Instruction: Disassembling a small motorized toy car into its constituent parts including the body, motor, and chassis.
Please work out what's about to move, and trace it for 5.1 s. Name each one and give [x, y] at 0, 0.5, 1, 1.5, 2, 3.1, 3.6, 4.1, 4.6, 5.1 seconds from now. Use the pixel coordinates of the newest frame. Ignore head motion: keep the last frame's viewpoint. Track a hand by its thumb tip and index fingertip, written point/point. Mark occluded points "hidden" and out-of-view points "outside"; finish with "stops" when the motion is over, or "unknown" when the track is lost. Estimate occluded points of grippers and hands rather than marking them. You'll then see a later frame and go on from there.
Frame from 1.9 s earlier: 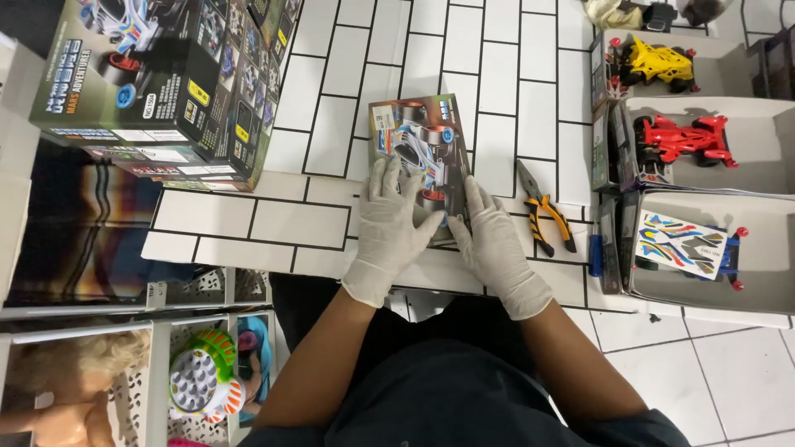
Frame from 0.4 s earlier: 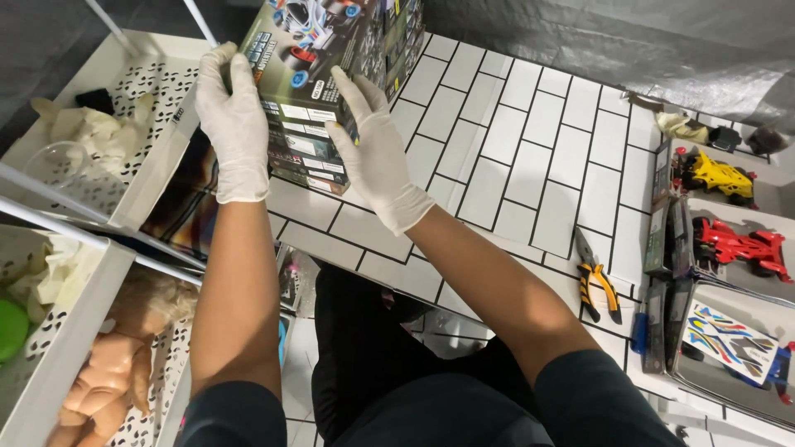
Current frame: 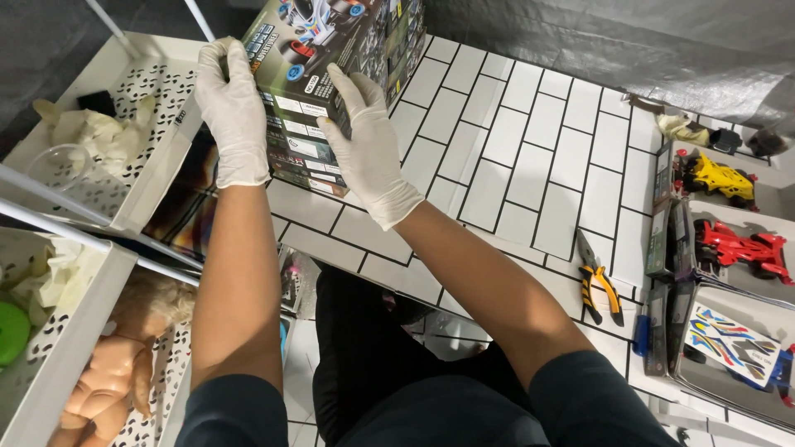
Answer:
printed toy car kit box: [313, 45] [313, 76] stops
grey cardboard tray: [743, 186] [743, 186] [743, 186] [743, 186] [752, 187] [572, 159] [513, 199] [508, 235] stops
yellow toy car body: [719, 178] [719, 178] [719, 178] [719, 178] [731, 176] [564, 151] [501, 189] [488, 236] [489, 233] [496, 231]
black toy car chassis with motor: [717, 190] [717, 190] [717, 190] [717, 190] [733, 189] [563, 158] [499, 193] [487, 243] [487, 239] [493, 238]
red and black sticker sheet: [679, 179] [679, 179] [679, 179] [679, 179] hidden [538, 175] [506, 236] [521, 272] stops
small red roller: hidden hidden hidden hidden hidden [585, 127] [499, 157] [485, 198] stops
small red roller: hidden hidden hidden hidden hidden [604, 153] [530, 169] [514, 203] stops
left hand: [231, 47]/[242, 47] [216, 60]/[182, 46] [618, 281]/[607, 278] [696, 228]/[672, 234] [621, 183]/[614, 195] [515, 152]/[510, 154] [472, 227]/[455, 215] [471, 284]/[457, 244] [483, 266]/[482, 246] [492, 263]/[488, 249]
right hand: [323, 122]/[331, 67] [360, 153]/[366, 111] [699, 323]/[692, 328] [715, 294]/[733, 275] [665, 189]/[689, 172] [528, 199]/[524, 209] [519, 277]/[512, 266] [524, 311]/[522, 300] [506, 285]/[513, 282] [516, 286]/[523, 270]

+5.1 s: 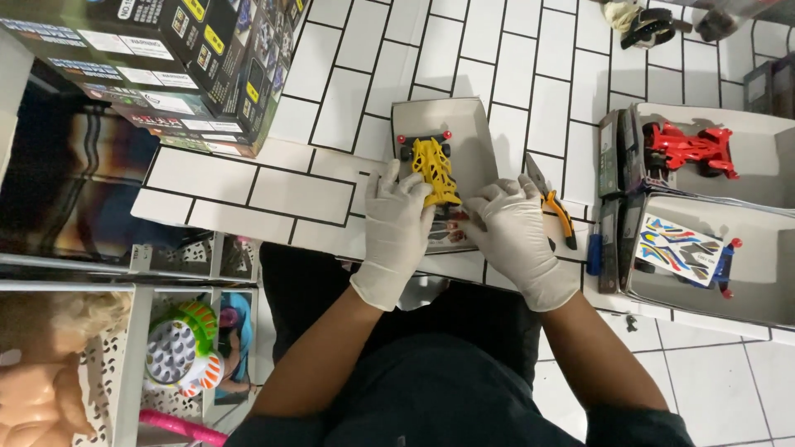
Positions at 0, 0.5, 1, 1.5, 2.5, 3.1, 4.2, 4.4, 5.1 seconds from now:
yellow toy car body: [435, 171] [439, 174] [444, 176] [444, 176] [443, 180] [445, 186] [441, 169] stops
black toy car chassis with motor: [432, 180] [438, 182] [443, 184] [443, 182] [444, 187] [445, 191] [440, 177] stops
left hand: [435, 208]/[429, 193] [442, 211]/[438, 196] [446, 211]/[441, 199] [446, 211]/[441, 197] [443, 212]/[440, 198] [444, 210]/[440, 199] [449, 176]/[446, 150] stops
right hand: [463, 228]/[470, 209] [469, 156]/[475, 154] [463, 132]/[469, 130] [465, 127]/[469, 124] [415, 142]/[421, 131] [414, 140]/[423, 136] [423, 236]/[429, 225] [423, 233]/[429, 224] [424, 229]/[427, 219]

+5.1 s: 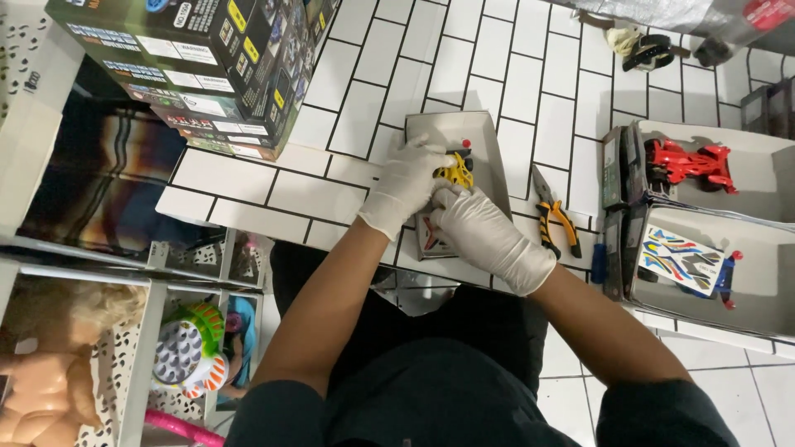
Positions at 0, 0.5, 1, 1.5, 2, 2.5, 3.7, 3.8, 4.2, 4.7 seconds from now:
black toy car chassis with motor: [451, 183] [452, 181] [452, 178] [465, 178] [474, 165] [468, 169] [476, 162] [477, 158] [483, 160] [505, 154]
left hand: [456, 187]/[453, 161] [455, 182]/[454, 158] [453, 182]/[453, 159] [455, 186]/[454, 159] [466, 179]/[458, 153] [462, 175]/[456, 151] [459, 179]/[453, 160] [464, 193]/[453, 172] [457, 206]/[452, 182] [463, 191]/[460, 174]
right hand: [435, 233]/[438, 224] [433, 228]/[437, 223] [433, 226]/[430, 213] [478, 215]/[483, 206] [458, 211]/[472, 206] [457, 209]/[470, 208] [470, 216]/[478, 207] [471, 218]/[476, 208] [478, 211]/[486, 176] [474, 190]/[472, 179]

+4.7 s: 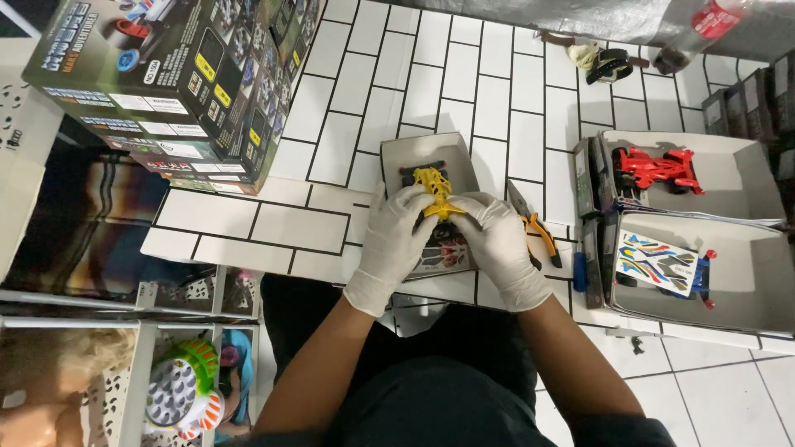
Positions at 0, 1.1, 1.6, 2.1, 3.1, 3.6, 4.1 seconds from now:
yellow toy car body: [436, 194] [445, 214] [420, 228] [421, 230] [416, 236] [392, 241] [384, 254]
left hand: [438, 215]/[434, 199] [447, 216]/[425, 192] [450, 228]/[440, 199] [460, 233]/[448, 202] [471, 236]/[464, 206] [456, 242]/[448, 197] [443, 272]/[432, 246]
right hand: [449, 213]/[445, 203] [456, 247]/[452, 228] [451, 253]/[446, 229] [457, 253]/[446, 231] [424, 276]/[441, 259] [427, 283]/[434, 248] [443, 255]/[438, 237]

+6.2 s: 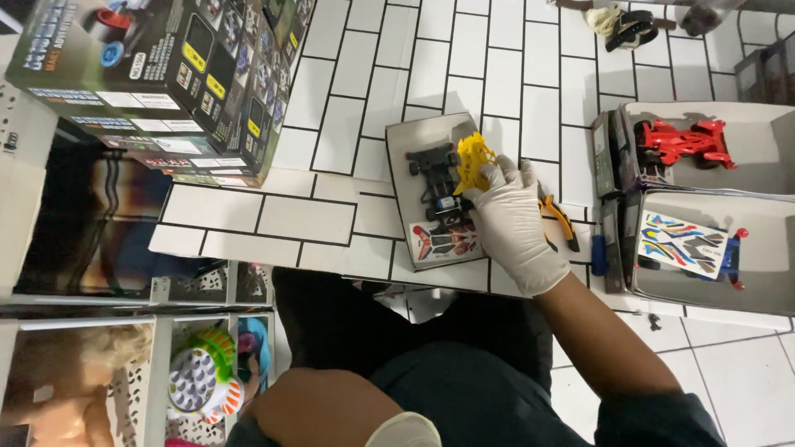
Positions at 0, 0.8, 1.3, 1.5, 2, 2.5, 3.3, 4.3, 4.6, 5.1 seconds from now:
yellow toy car body: [473, 164] [461, 210] stops
black toy car chassis with motor: [439, 184] [434, 186] [444, 175] [449, 177] [440, 197] [454, 202] [438, 206] [432, 204] [438, 202] [440, 203]
small black wheel: hidden hidden hidden [422, 196] [423, 159] [441, 170] hidden [446, 177] [454, 172] [466, 163]
black wheel with metal axle: hidden hidden hidden [421, 154] [466, 158] hidden hidden hidden hidden hidden
left hand: [623, 298]/[676, 286] [390, 189]/[400, 202] unknown
right hand: [474, 216]/[470, 201] [433, 239]/[422, 202] [452, 194]/[449, 163] [485, 173]/[480, 162] [462, 221]/[461, 223] [459, 178]/[456, 163] [451, 178]/[451, 170] [451, 182]/[448, 167] [453, 179]/[449, 168] [459, 157]/[446, 151]

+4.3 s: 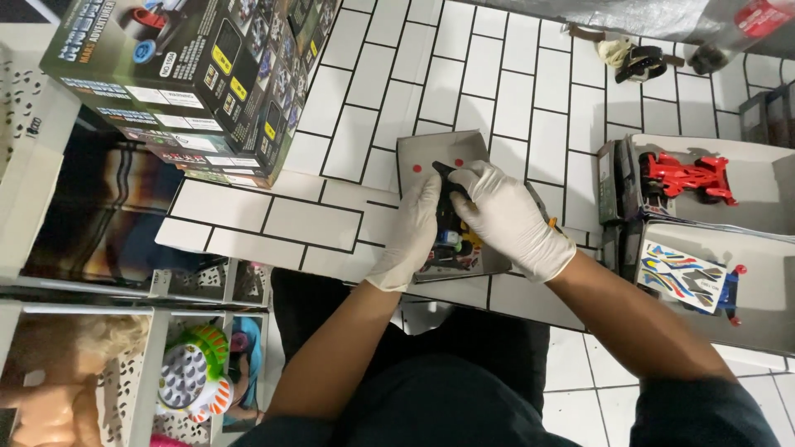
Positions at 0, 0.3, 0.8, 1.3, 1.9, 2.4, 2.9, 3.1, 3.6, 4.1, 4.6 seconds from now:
black toy car chassis with motor: [448, 217] [451, 217] [450, 217] [433, 203] [437, 207] [427, 199] [430, 206] [420, 200] [438, 218] [396, 198] [442, 209]
small black wheel: [457, 192] [465, 188] [477, 180] hidden hidden [445, 171] [445, 171] [445, 171] [445, 171] [445, 171] hidden
black wheel with metal axle: hidden hidden hidden [412, 168] [420, 172] [405, 166] [409, 169] [397, 168] [463, 188] [571, 176] [506, 203]
left hand: [436, 179]/[441, 174] [452, 176]/[459, 174] [449, 173]/[441, 172] [425, 160]/[413, 162] [434, 166]/[412, 159] [411, 162]/[395, 162] [420, 163]/[408, 162] [405, 158]/[397, 159] [440, 184]/[436, 175] [398, 154]/[398, 157] [440, 172]/[425, 163]
right hand: [459, 197]/[457, 183] [462, 195]/[458, 184] [469, 173]/[457, 167] [457, 169]/[453, 162] [441, 192]/[441, 182] [464, 172]/[461, 167] [443, 183]/[444, 178] [457, 165]/[458, 161] [453, 184]/[450, 190] [579, 166]/[559, 177] [491, 207]/[497, 197]

